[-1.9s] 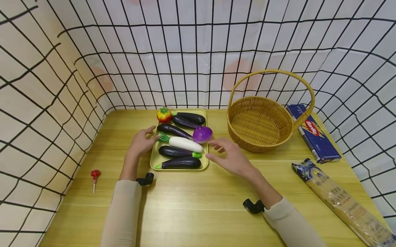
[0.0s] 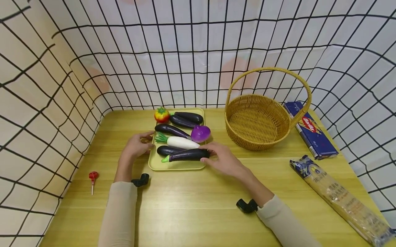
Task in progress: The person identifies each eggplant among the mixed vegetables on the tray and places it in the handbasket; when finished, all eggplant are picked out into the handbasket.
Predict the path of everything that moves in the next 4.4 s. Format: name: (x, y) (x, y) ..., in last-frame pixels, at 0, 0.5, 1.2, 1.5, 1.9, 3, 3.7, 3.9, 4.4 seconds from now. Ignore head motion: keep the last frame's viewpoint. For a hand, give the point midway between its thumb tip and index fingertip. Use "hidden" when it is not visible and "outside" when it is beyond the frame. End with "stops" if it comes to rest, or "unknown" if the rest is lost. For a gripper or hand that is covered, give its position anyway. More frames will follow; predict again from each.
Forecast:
dark purple eggplant: (187, 155) (216, 135) (253, 116) stops
right hand: (203, 154) (232, 136) (266, 116) (265, 113) (265, 113) (241, 123) (214, 140) (204, 146) (197, 150)

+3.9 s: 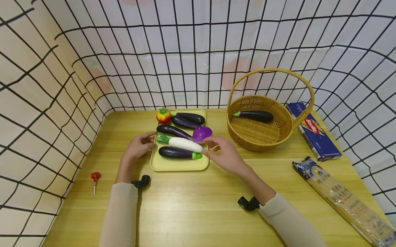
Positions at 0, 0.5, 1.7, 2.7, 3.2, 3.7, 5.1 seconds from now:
dark purple eggplant: (178, 153) (178, 153) (177, 155) (190, 143) (221, 128) (245, 121) (251, 120)
right hand: (205, 146) (198, 150) (188, 158) (203, 145) (234, 131) (257, 123) (261, 119)

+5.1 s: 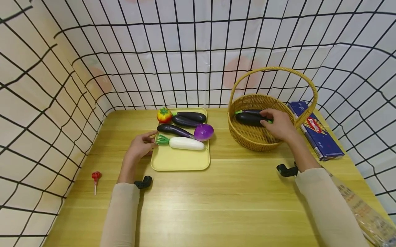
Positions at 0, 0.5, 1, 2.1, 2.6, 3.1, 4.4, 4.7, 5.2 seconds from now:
dark purple eggplant: (176, 130) (176, 130) (176, 130) (176, 130) (176, 130) (174, 130) (177, 126) (188, 121) (222, 120)
right hand: (262, 118) (238, 120) (212, 126) (189, 127) (181, 127) (178, 129) (183, 124) (196, 122) (228, 120)

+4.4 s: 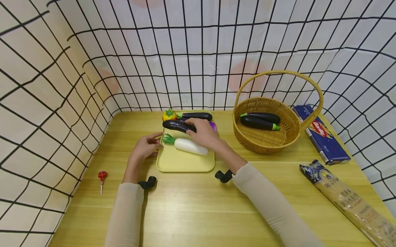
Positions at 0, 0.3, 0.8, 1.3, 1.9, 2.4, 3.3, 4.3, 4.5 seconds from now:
dark purple eggplant: (183, 127) (194, 123) (227, 122) (253, 123) (259, 129) (260, 127) hidden (263, 129) (263, 129)
right hand: (188, 126) (202, 123) (234, 122) (260, 124) (265, 127) (265, 126) (247, 121) (214, 116) (213, 116)

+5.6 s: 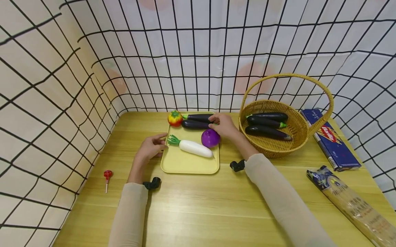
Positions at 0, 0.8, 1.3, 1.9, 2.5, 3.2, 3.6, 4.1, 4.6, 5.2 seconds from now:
dark purple eggplant: (197, 125) (198, 126) (199, 126) (208, 121) (244, 123) (265, 132) (266, 140) (267, 141) stops
right hand: (211, 122) (209, 126) (210, 126) (221, 122) (256, 125) (277, 134) (276, 138) (274, 136) (257, 130) (226, 125)

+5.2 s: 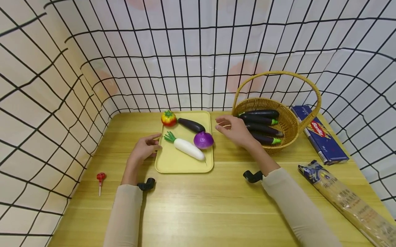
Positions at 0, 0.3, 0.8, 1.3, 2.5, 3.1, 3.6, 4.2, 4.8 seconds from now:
dark purple eggplant: (192, 126) (192, 126) (192, 126) (192, 126) (191, 124) (195, 120) (211, 120) (258, 125) (263, 130)
right hand: (218, 123) (213, 123) (208, 123) (203, 123) (199, 125) (205, 121) (221, 122) (266, 128) (273, 131)

